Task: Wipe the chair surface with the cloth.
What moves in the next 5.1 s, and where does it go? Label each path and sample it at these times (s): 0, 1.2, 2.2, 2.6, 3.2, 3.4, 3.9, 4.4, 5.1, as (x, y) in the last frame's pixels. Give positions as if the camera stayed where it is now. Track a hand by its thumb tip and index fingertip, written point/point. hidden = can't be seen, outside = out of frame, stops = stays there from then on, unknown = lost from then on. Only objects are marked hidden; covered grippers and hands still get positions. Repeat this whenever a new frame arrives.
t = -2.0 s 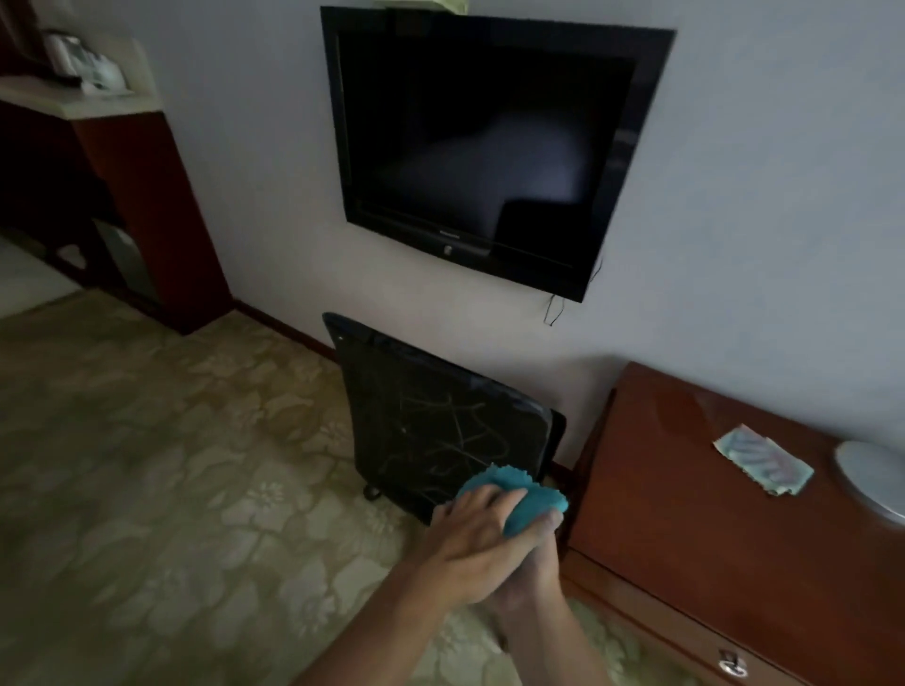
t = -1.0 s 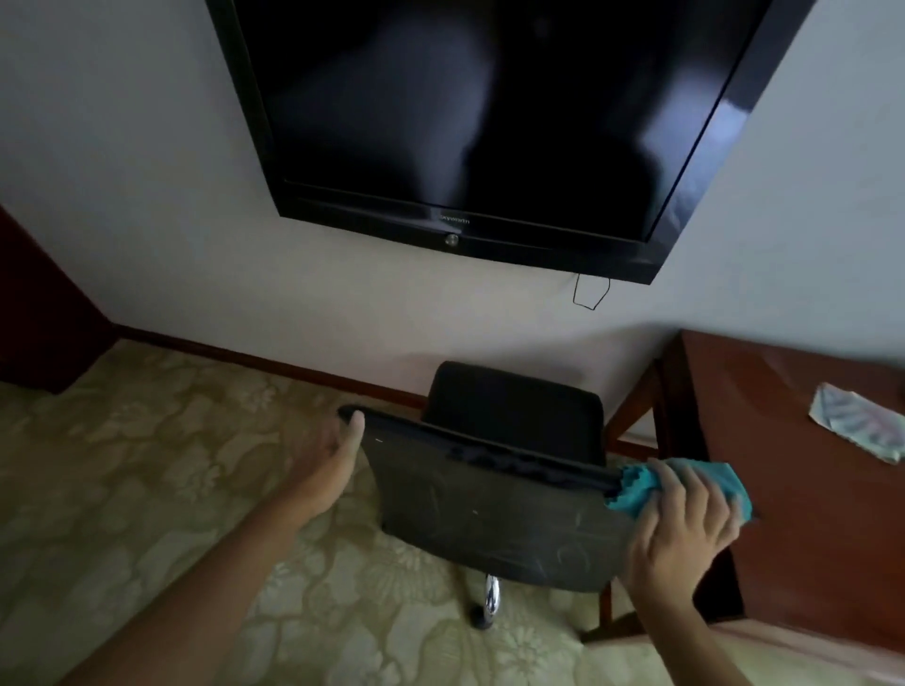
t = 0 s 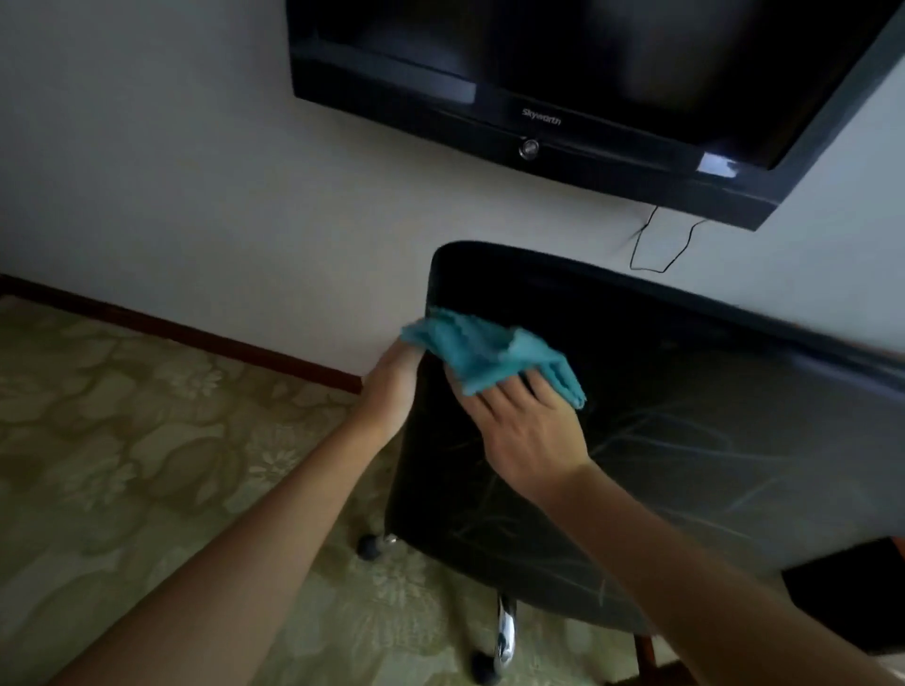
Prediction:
teal cloth: (495, 359) (519, 358) (696, 396) (725, 410) (563, 338) (484, 431) (492, 478) (517, 498) (532, 472)
left hand: (431, 326)/(451, 332) (445, 354)/(462, 368) (598, 397)/(623, 323) (582, 430)/(612, 365) (432, 388)/(414, 349) (414, 402)/(429, 389) (406, 416)/(427, 413) (417, 437)/(404, 408) (429, 450)/(428, 428)
right hand: (489, 407)/(462, 357) (491, 367)/(497, 313) (665, 402)/(724, 353) (698, 409)/(775, 371) (520, 349)/(549, 283) (454, 445)/(446, 402) (473, 486)/(470, 449) (511, 503)/(511, 473) (510, 478)/(524, 446)

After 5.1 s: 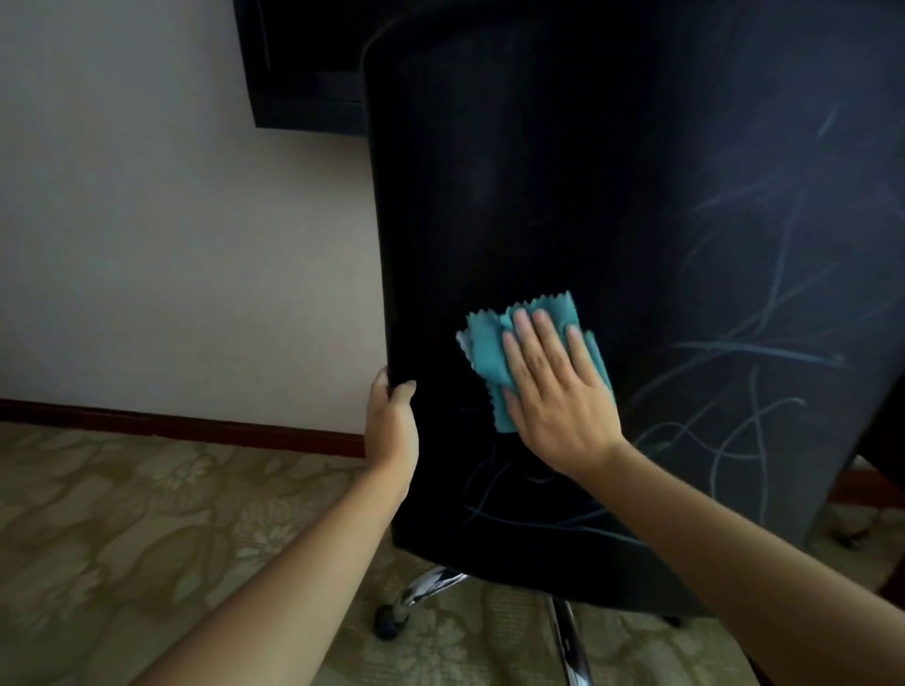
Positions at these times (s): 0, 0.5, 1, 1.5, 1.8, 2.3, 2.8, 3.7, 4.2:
teal cloth: (532, 356) (468, 363) (436, 439) (468, 493) (475, 453) (460, 471) (474, 472) (628, 472) (659, 448)
left hand: (414, 377)/(411, 360) (387, 387)/(399, 374) (373, 407)/(395, 398) (380, 447)/(399, 439) (387, 459)/(411, 456) (389, 470)/(415, 472) (418, 486)/(404, 461) (604, 542)/(614, 527) (659, 472)/(670, 452)
right hand: (510, 377)/(513, 323) (452, 386)/(443, 335) (426, 469)/(411, 417) (463, 517)/(445, 466) (469, 472)/(464, 424) (445, 496)/(439, 449) (478, 496)/(465, 450) (630, 508)/(622, 441) (625, 506)/(614, 451)

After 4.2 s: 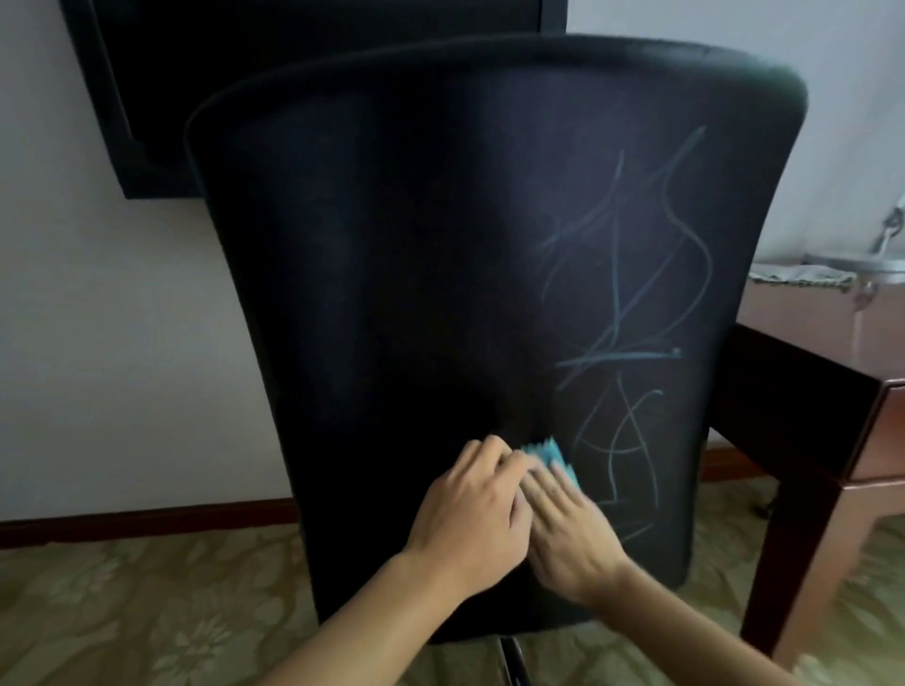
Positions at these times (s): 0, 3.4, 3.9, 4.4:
teal cloth: (544, 464) hidden hidden (686, 409)

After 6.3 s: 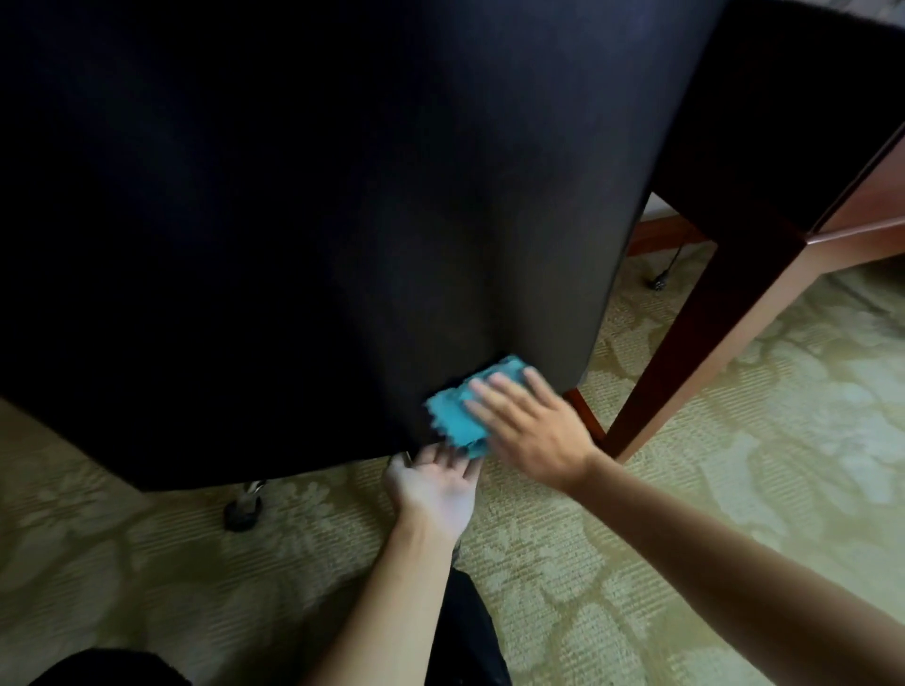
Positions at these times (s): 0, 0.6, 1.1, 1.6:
teal cloth: (475, 405) (583, 337) (496, 375) (399, 417)
left hand: (409, 445)/(446, 431) (423, 434)/(476, 418) unknown
right hand: (487, 421)/(467, 382) (585, 336)/(612, 327) unknown

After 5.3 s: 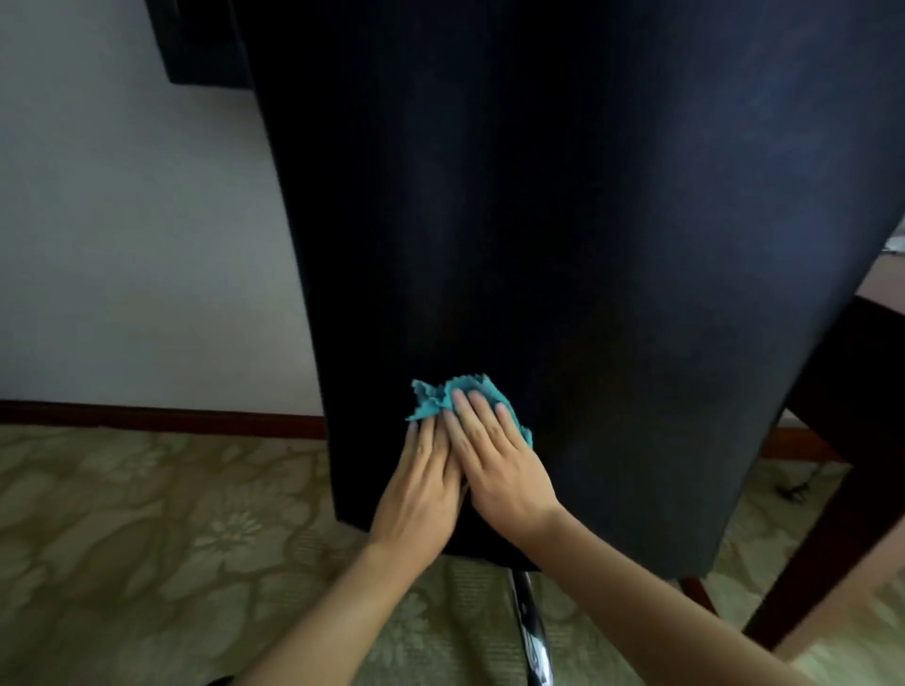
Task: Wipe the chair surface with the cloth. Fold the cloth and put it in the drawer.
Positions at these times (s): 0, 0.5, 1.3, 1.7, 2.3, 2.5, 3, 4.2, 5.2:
teal cloth: hidden (447, 398) hidden hidden outside outside outside outside outside

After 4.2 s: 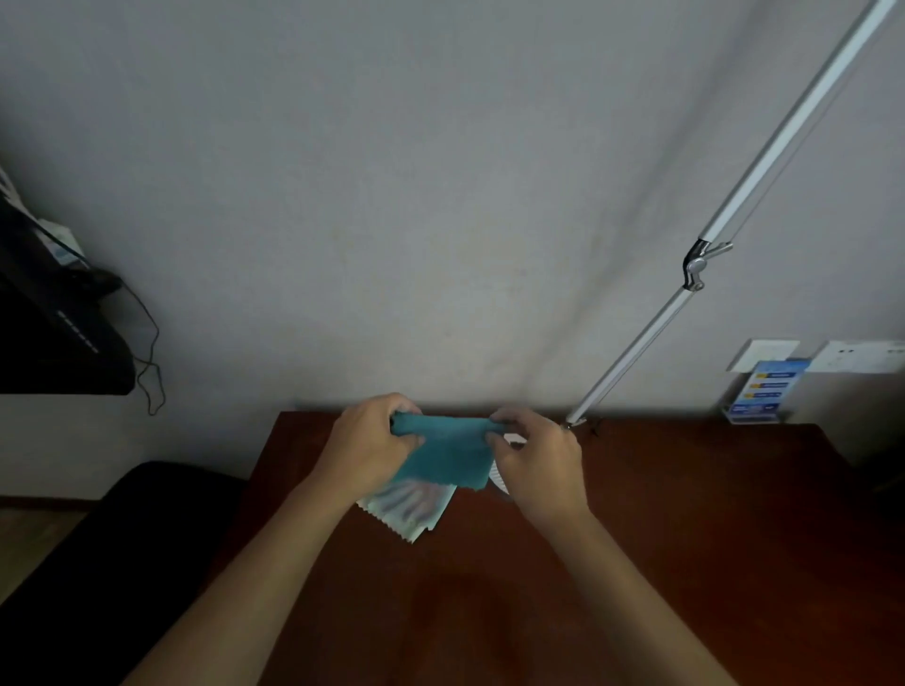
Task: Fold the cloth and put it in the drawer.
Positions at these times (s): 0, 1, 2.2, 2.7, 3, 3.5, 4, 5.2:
teal cloth: (448, 450) (415, 540) (474, 601) (473, 627) (476, 640) outside outside outside
pale stained cloth: (407, 505) (407, 505) (391, 554) (400, 620) (411, 649) outside outside outside
left hand: (418, 435)/(420, 424) (407, 522)/(416, 511) (387, 578)/(393, 557) (387, 603)/(372, 559) (394, 629)/(389, 617) outside outside outside
right hand: (492, 433)/(490, 417) (444, 527)/(443, 497) (456, 685)/(462, 651) (501, 647)/(520, 613) (501, 663)/(514, 639) outside outside outside

